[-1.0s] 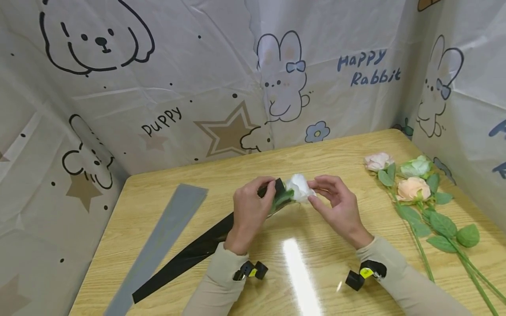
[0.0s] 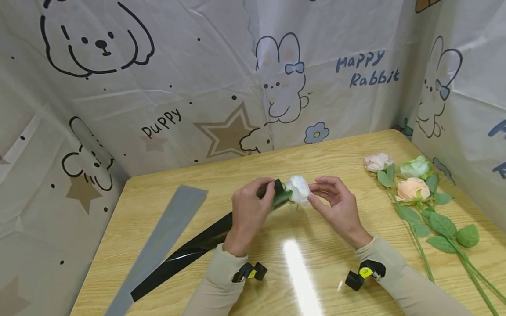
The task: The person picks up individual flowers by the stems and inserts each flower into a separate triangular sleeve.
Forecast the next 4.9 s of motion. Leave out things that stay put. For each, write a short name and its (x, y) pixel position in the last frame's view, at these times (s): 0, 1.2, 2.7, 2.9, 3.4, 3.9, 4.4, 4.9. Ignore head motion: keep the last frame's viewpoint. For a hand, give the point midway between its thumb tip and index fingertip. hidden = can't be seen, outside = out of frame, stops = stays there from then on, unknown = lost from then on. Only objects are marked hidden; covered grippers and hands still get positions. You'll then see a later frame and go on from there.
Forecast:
white rose: (295, 190) (302, 195) (293, 204) (292, 206) (293, 214) (294, 214) stops
black triangular sleeve: (212, 237) (219, 235) (222, 227) (222, 228) (224, 228) (225, 230) (231, 232) (228, 246)
left hand: (268, 181) (273, 185) (282, 189) (282, 189) (286, 191) (294, 196) (297, 198) (288, 193)
right hand: (305, 189) (311, 187) (298, 198) (296, 200) (294, 203) (297, 213) (298, 212) (304, 204)

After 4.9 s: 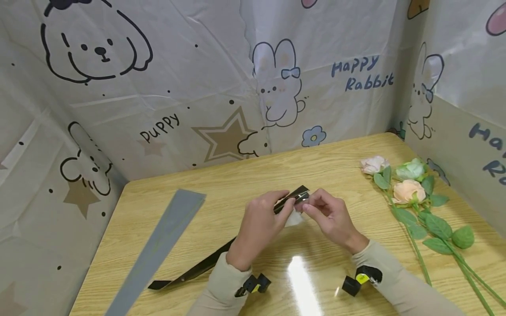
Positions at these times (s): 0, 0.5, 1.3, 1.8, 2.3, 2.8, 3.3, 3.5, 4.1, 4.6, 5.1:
white rose: (293, 219) (307, 205) (307, 191) (268, 160) (264, 171) (275, 186) (267, 190) stops
black triangular sleeve: (225, 249) (261, 248) (275, 235) (278, 223) (279, 229) (282, 242) (277, 242) stops
left hand: (285, 196) (291, 201) (288, 194) (258, 170) (256, 179) (264, 194) (254, 193) (247, 190) (214, 180) (190, 185) (182, 192)
right hand: (300, 206) (317, 191) (338, 169) (331, 170) (317, 180) (312, 186) (310, 190) (311, 192) stops

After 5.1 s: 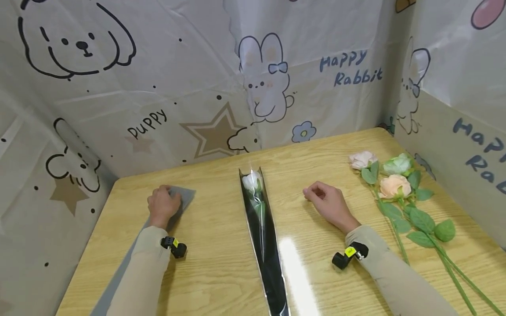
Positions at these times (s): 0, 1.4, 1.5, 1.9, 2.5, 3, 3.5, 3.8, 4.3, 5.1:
gray triangular sleeve: (137, 241) (133, 243) (133, 243) (132, 243) (141, 240) (163, 245) (189, 244) (204, 239) (218, 234) (224, 232)
left hand: (171, 189) (171, 189) (170, 188) (169, 181) (187, 169) (221, 170) (247, 179) (264, 185) (276, 192) (284, 201)
right hand: (297, 190) (296, 191) (296, 191) (296, 191) (296, 191) (296, 191) (297, 191) (297, 191) (297, 192) (290, 198)

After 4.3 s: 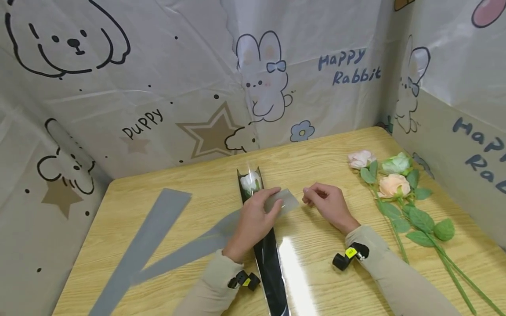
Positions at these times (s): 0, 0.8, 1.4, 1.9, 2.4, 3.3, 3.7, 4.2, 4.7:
left hand: (275, 193) (283, 202) (283, 203) stops
right hand: (296, 193) (289, 199) (288, 201) (287, 202) (287, 202) (286, 206) stops

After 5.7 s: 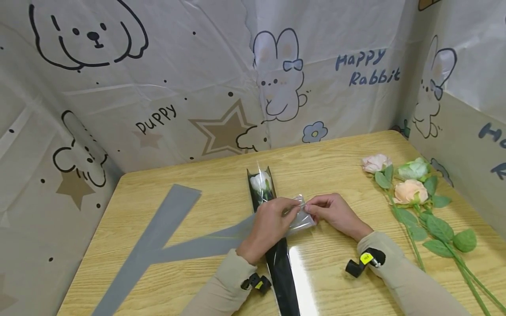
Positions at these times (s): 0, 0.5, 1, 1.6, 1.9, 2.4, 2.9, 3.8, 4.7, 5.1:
right hand: (298, 207) (298, 204) (298, 202) (299, 204) (298, 204) (298, 205) (298, 204) (301, 198) (351, 174) (370, 172)

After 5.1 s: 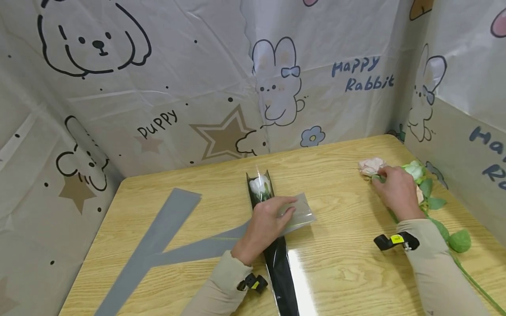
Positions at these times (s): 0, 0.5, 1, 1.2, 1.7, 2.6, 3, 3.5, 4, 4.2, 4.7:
pale pink rose: (376, 177) (376, 180) (375, 181) (375, 181) (365, 177) (357, 157) (376, 153) (396, 152) (411, 149) (421, 150) (433, 147)
right hand: (367, 175) (370, 177) (367, 184) (367, 184) (356, 177) (354, 157) (364, 156) (381, 151) (402, 138) (416, 134) (431, 131)

